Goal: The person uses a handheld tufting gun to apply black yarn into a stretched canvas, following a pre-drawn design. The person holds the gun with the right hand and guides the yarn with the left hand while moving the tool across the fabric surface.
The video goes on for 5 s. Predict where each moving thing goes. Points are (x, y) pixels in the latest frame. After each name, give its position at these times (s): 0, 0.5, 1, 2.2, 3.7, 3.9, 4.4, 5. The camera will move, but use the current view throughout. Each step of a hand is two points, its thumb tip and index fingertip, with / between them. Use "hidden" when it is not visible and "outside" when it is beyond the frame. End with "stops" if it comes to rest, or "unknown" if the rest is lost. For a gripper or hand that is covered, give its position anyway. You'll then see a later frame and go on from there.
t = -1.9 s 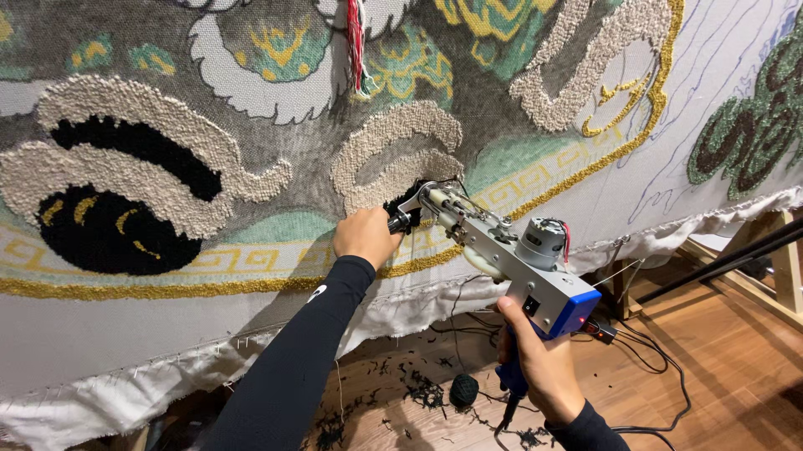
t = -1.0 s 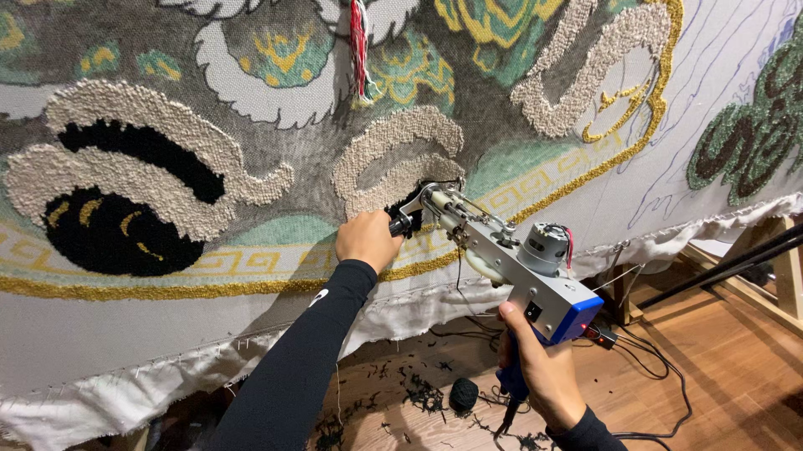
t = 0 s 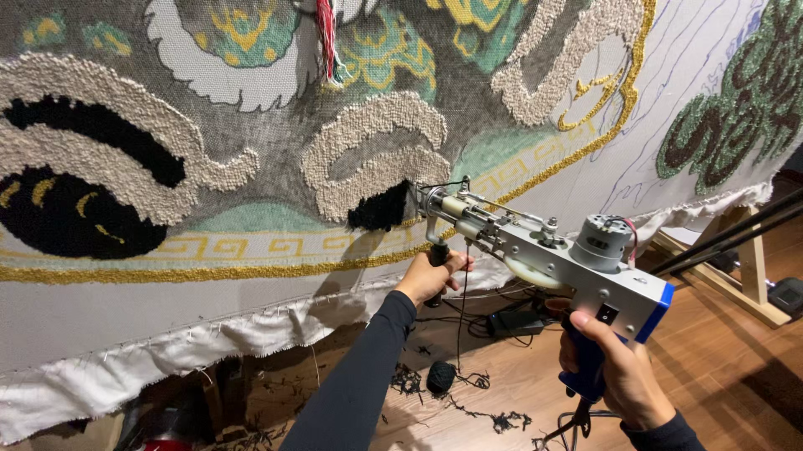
silver and blue tufting gun: (571, 272) (589, 267) (559, 265) (537, 258) (507, 259) (507, 256) (509, 252) (511, 243)
left hand: (462, 256)/(471, 260) (471, 271)/(470, 275) (457, 281)/(464, 285) (448, 271)/(446, 278) (407, 246)/(396, 258) (406, 242)/(396, 254) (407, 236)/(397, 249) (406, 228)/(397, 243)
right hand: (578, 314)/(575, 331) (606, 309)/(570, 304) (577, 299)/(574, 324) (545, 287)/(541, 305) (497, 289)/(494, 302) (499, 287)/(496, 300) (500, 283)/(497, 297) (500, 274)/(496, 291)

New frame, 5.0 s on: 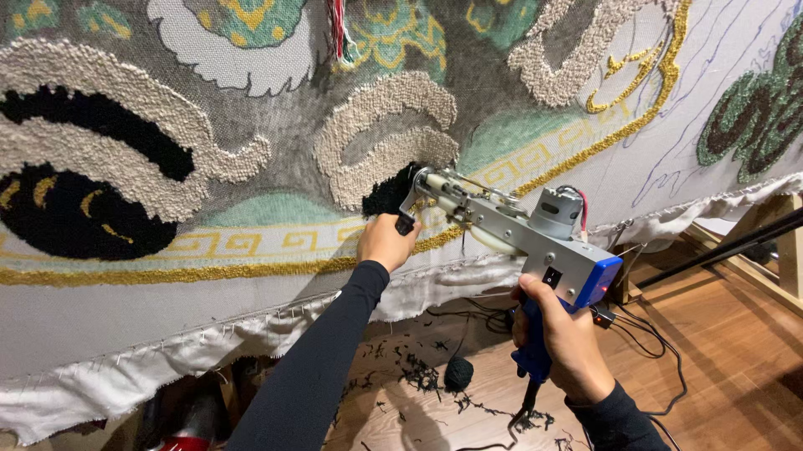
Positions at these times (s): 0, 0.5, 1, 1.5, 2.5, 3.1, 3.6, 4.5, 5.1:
silver and blue tufting gun: (536, 244) (538, 245) (552, 244) (616, 246) (602, 228) (523, 203) (553, 239) (584, 233) (609, 269)
ball of black yarn: (458, 373) (458, 373) (458, 373) (458, 373) (458, 373) outside outside hidden hidden
left hand: (419, 226)/(410, 242) (420, 224)/(409, 238) (440, 228)/(429, 239) (490, 246)/(498, 247) (460, 222)/(468, 224) (406, 210)/(415, 211) (419, 219)/(423, 220) (455, 230)/(463, 234) (482, 262)/(482, 254)
right hand: (525, 281)/(519, 299) (530, 281)/(520, 299) (547, 284)/(545, 303) (644, 294)/(638, 328) (543, 345)/(561, 346) (759, 275)/(758, 301) (693, 51)/(674, 48) (629, 298)/(592, 293) (617, 304)/(616, 319)

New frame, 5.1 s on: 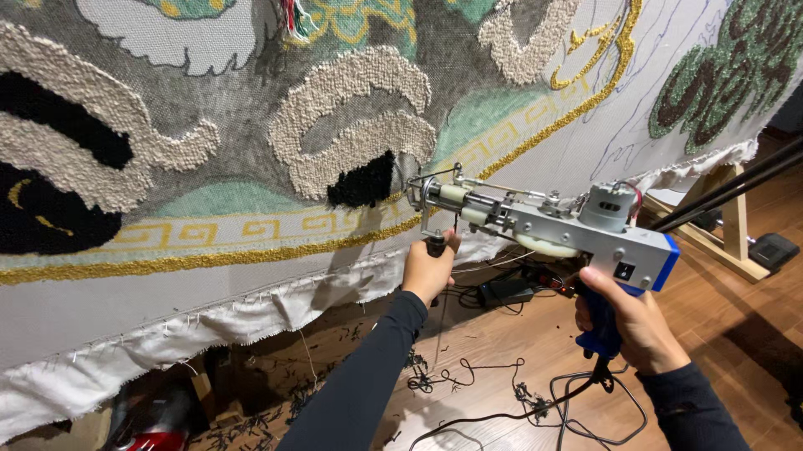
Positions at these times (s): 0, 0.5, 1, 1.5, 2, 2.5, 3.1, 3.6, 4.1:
silver and blue tufting gun: (580, 241) (552, 244) (548, 241) (530, 235) (485, 252) (493, 251) (491, 251) (492, 248) (497, 246)
left hand: (457, 239)/(456, 231) (449, 240)/(443, 243) (445, 238)/(440, 241) (433, 233)/(429, 237) (403, 246)/(392, 257) (375, 242)/(365, 234) (373, 238)/(365, 233) (376, 235)/(366, 223) (375, 230)/(367, 223)
right hand: (587, 273)/(586, 288) (561, 275)/(559, 286) (553, 273)/(554, 284) (532, 267)/(531, 278) (486, 290)/(496, 261) (482, 289)/(487, 300) (480, 286)/(483, 294) (481, 283)/(485, 295) (483, 280)/(488, 295)

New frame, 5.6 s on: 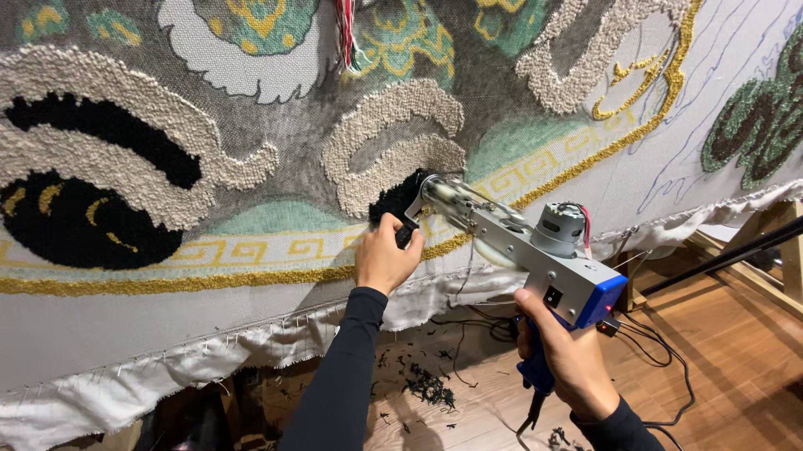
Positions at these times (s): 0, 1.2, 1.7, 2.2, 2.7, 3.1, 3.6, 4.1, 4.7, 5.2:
silver and blue tufting gun: (538, 261) (543, 259) (577, 254) (636, 258) (622, 270) (601, 272) (592, 269) (583, 265) (536, 276) (525, 293)
left hand: (418, 232)/(402, 235) (421, 227)/(403, 226) (470, 240)/(460, 227) (501, 253)/(500, 265) (498, 265)/(503, 271) (495, 281)/(499, 287) (494, 279)/(490, 283) (487, 272)/(481, 274) (455, 263)/(452, 271) (419, 257)/(395, 256)
right hand: (522, 296)/(524, 308) (523, 294)/(526, 303) (577, 296)/(578, 317) (652, 308)/(605, 300) (642, 318)/(638, 347) (621, 316)/(620, 342) (610, 313)/(609, 335) (601, 308)/(580, 317) (535, 317)/(538, 324) (510, 328)/(509, 342)

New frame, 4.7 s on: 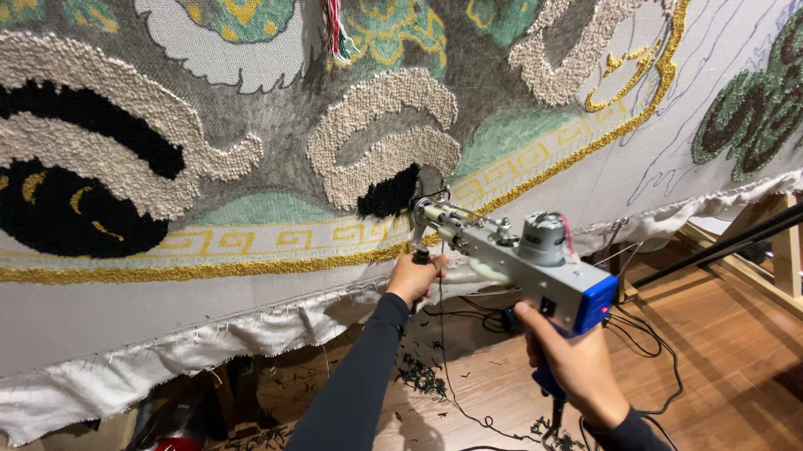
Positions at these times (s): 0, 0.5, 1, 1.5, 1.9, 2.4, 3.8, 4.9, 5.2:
silver and blue tufting gun: (527, 269) (516, 287) (515, 281) (518, 277) (520, 273) (520, 263) (535, 260) (658, 262) (639, 264)
left hand: (447, 255)/(444, 264) (411, 249)/(387, 248) (412, 244)/(387, 250) (412, 241)/(387, 243) (412, 234)/(390, 244) (411, 227)/(389, 237) (419, 219)/(401, 234) (517, 263)/(515, 271) (510, 275)/(515, 266)
right hand: (524, 311)/(526, 318) (499, 322)/(498, 336) (498, 314)/(496, 330) (501, 311)/(500, 327) (502, 308)/(504, 322) (502, 298)/(503, 312) (517, 296)/(519, 312) (683, 315)/(640, 315) (666, 310)/(637, 320)

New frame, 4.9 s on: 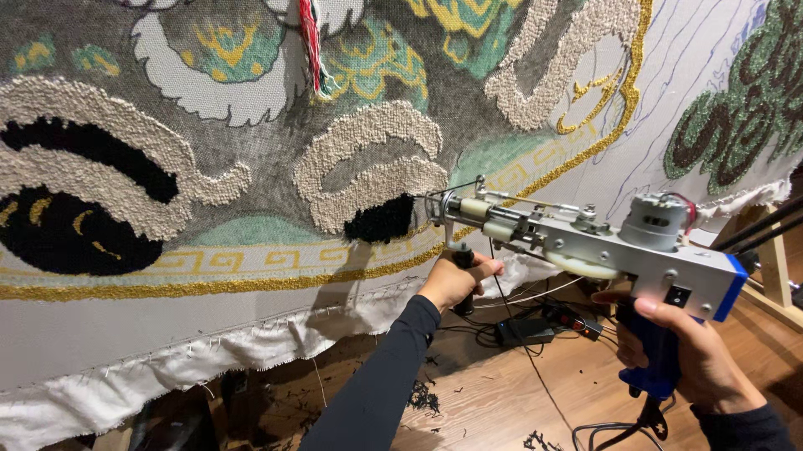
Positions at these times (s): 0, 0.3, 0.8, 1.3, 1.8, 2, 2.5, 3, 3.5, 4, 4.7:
silver and blue tufting gun: (621, 257) (606, 259) (574, 263) (560, 257) (548, 259) (540, 263) (505, 271) (490, 281) (490, 284) (490, 280) (492, 272)
left hand: (498, 265)/(497, 273) (492, 277)/(498, 269) (469, 292)/(479, 286) (474, 282)/(473, 286) (460, 275)/(468, 271) (460, 268)/(461, 272) (423, 262)/(409, 277) (403, 258)/(375, 251) (400, 253)/(375, 247) (401, 247)/(377, 247) (398, 240)/(382, 240)
right hand: (644, 302)/(609, 306) (630, 299)/(607, 311) (592, 299)/(592, 326) (575, 292)/(576, 313) (557, 290)/(548, 307) (544, 295)/(537, 309) (497, 305)/(501, 313) (478, 313)/(484, 329) (476, 314)/(480, 330) (476, 311)/(478, 323) (475, 301)/(479, 314)

